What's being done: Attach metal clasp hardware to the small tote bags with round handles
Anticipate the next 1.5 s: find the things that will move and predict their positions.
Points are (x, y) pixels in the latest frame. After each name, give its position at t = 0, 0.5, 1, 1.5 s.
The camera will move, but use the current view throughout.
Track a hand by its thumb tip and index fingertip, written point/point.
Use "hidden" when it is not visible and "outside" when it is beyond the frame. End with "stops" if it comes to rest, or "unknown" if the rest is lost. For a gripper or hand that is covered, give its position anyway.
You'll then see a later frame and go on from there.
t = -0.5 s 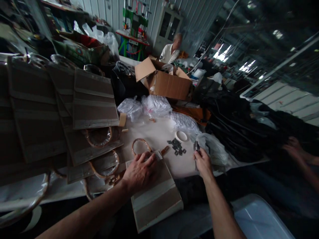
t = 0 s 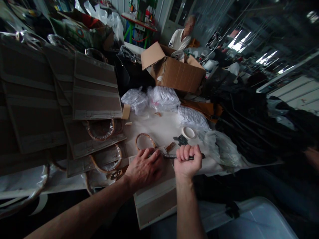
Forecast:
right hand: (197, 145)/(192, 157) (194, 154)/(188, 167) (187, 152)/(183, 165) unknown

